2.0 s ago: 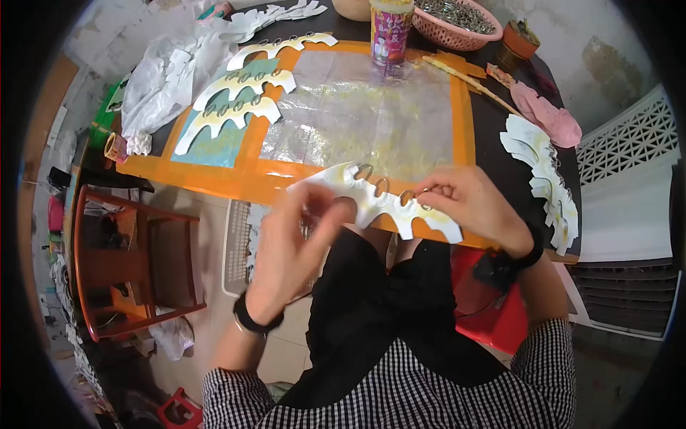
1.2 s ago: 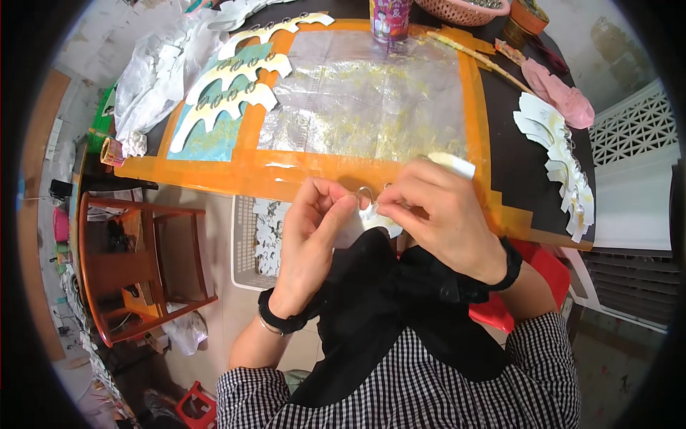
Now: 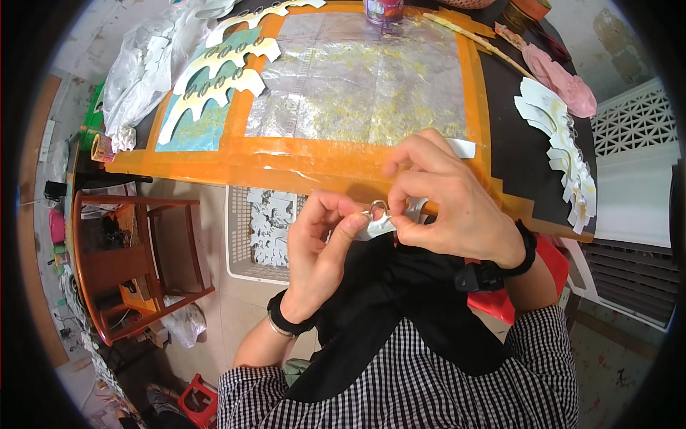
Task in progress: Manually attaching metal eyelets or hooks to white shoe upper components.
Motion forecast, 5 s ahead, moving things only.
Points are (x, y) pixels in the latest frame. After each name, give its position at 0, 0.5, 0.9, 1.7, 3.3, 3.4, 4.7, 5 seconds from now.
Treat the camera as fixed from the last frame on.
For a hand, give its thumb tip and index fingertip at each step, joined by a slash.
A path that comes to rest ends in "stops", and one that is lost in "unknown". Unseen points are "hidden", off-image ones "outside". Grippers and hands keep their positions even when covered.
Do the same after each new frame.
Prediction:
white shoe upper piece with metal loops: (407, 210) (410, 207) (400, 228) (400, 227) (372, 124) (374, 126) (369, 143) (368, 141)
left hand: (359, 215)/(353, 210) (357, 215)/(351, 205) (357, 206)/(357, 197) (345, 188)/(357, 204) (384, 159)/(374, 141) (383, 161)/(374, 142) (381, 195)/(365, 169) (383, 193)/(363, 169)
right hand: (399, 214)/(409, 206) (397, 222)/(403, 205) (395, 227)/(400, 198) (393, 217)/(368, 189) (405, 138)/(395, 118) (408, 145)/(397, 123) (397, 175)/(396, 142) (401, 174)/(399, 158)

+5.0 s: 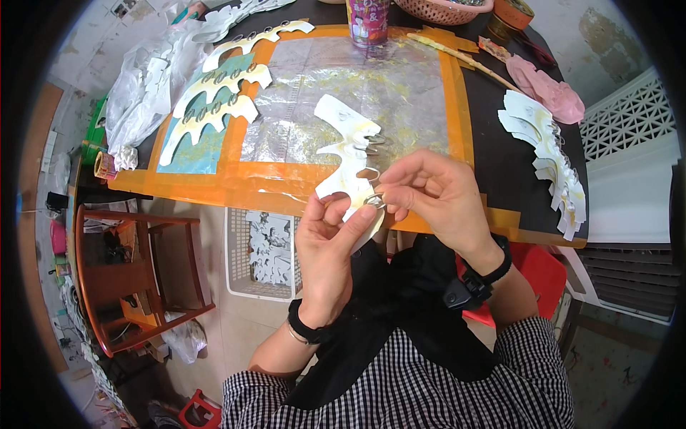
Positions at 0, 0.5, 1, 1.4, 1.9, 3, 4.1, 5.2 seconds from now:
white shoe upper piece with metal loops: (353, 165) (345, 166) (338, 166) (352, 160) (345, 159) (358, 167) stops
left hand: (368, 213)/(350, 191) (357, 207)/(343, 188) (365, 211)/(338, 192) (394, 233)/(359, 191) (395, 203)/(393, 136) (398, 207)/(404, 196) stops
right hand: (385, 195)/(382, 180) (393, 206)/(392, 195) (381, 202)/(384, 193) (390, 189)/(396, 185) (417, 190)/(416, 185) (435, 207)/(435, 198) (436, 207)/(440, 202) (441, 217)/(426, 202)

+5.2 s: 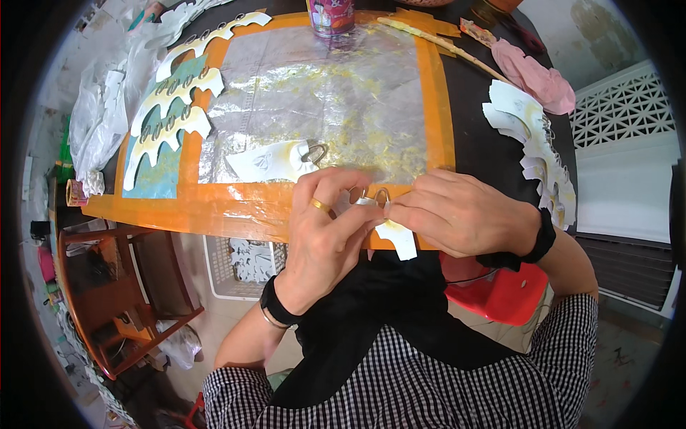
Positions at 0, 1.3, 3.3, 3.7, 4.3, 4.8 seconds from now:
white shoe upper piece with metal loops: (322, 177) (315, 179) (308, 184) (308, 188) (313, 186) (307, 179)
left hand: (368, 221)/(375, 209) (364, 215)/(374, 206) (358, 221)/(351, 213) (353, 219)/(358, 210) (364, 244)/(385, 208) (359, 234)/(376, 205)
right hand: (418, 228)/(401, 216) (411, 231)/(408, 222) (404, 235)/(412, 227) (405, 238)/(409, 225) (418, 212)/(412, 200) (405, 216)/(395, 208)

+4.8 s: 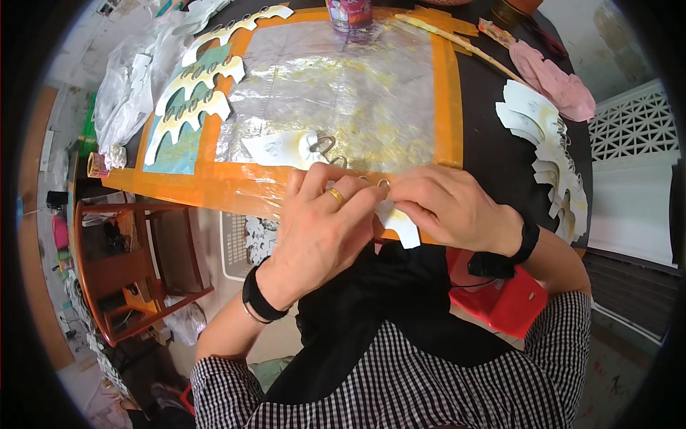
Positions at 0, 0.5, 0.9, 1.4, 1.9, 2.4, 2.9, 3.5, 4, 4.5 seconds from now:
white shoe upper piece with metal loops: (316, 163) (313, 157) (315, 164) (316, 168) (323, 177) (332, 189) (330, 188) (331, 184) (338, 197) (326, 235)
left hand: (364, 221)/(381, 194) (367, 218)/(377, 200) (368, 206)/(372, 190) (368, 211)/(375, 197) (364, 225)/(375, 204) (371, 241)/(381, 217) (374, 236)/(380, 223) (374, 255)/(370, 220) (366, 278)/(365, 235) (356, 267)/(361, 247)
right hand: (410, 207)/(398, 197) (403, 206)/(399, 195) (395, 210)/(398, 199) (396, 207)/(397, 196) (403, 221)/(401, 212) (420, 227)/(414, 213) (420, 239)/(417, 224) (393, 210)/(401, 194) (381, 247)/(382, 224) (370, 285)/(382, 273)

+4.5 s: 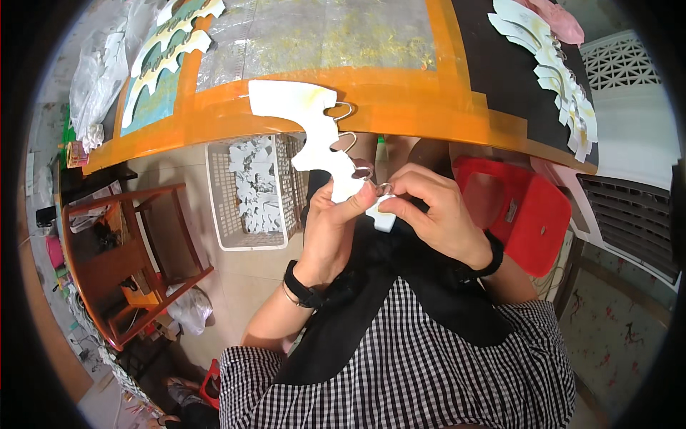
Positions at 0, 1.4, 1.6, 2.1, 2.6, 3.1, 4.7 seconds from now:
white shoe upper piece with metal loops: (327, 156) (353, 178) (354, 174) (359, 178) (355, 177) (348, 179) (333, 189)
left hand: (365, 184)/(367, 166) (377, 203)/(376, 188) (378, 204)/(374, 186) (385, 212)/(377, 189) (373, 201)/(375, 193) (353, 219)/(357, 211) (358, 196)/(355, 181)
right hand: (383, 208)/(395, 192) (384, 210)/(391, 196) (388, 211)/(390, 199) (388, 187)/(392, 188) (394, 182)/(387, 183) (369, 188)/(361, 198) (381, 189)/(380, 179)

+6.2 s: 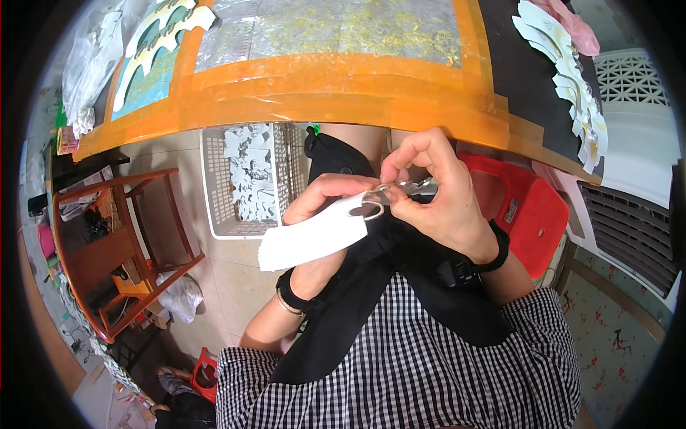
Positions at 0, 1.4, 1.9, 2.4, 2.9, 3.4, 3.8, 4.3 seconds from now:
white shoe upper piece with metal loops: (359, 209) (357, 186) (358, 184) (362, 183) (359, 186) (361, 177) (369, 181) (362, 181)
left hand: (372, 205)/(360, 189) (375, 206)/(356, 170) (381, 203)/(362, 164) (375, 205)/(349, 151) (358, 188)/(354, 173) (370, 196)/(368, 191) (374, 203)/(374, 202) (365, 200)/(368, 197)
right hand: (385, 193)/(400, 163) (385, 201)/(379, 166) (381, 186)/(376, 171) (381, 169)/(372, 176) (415, 180)/(380, 188) (376, 167)/(377, 180) (374, 170)/(377, 180) (406, 137)/(375, 188)

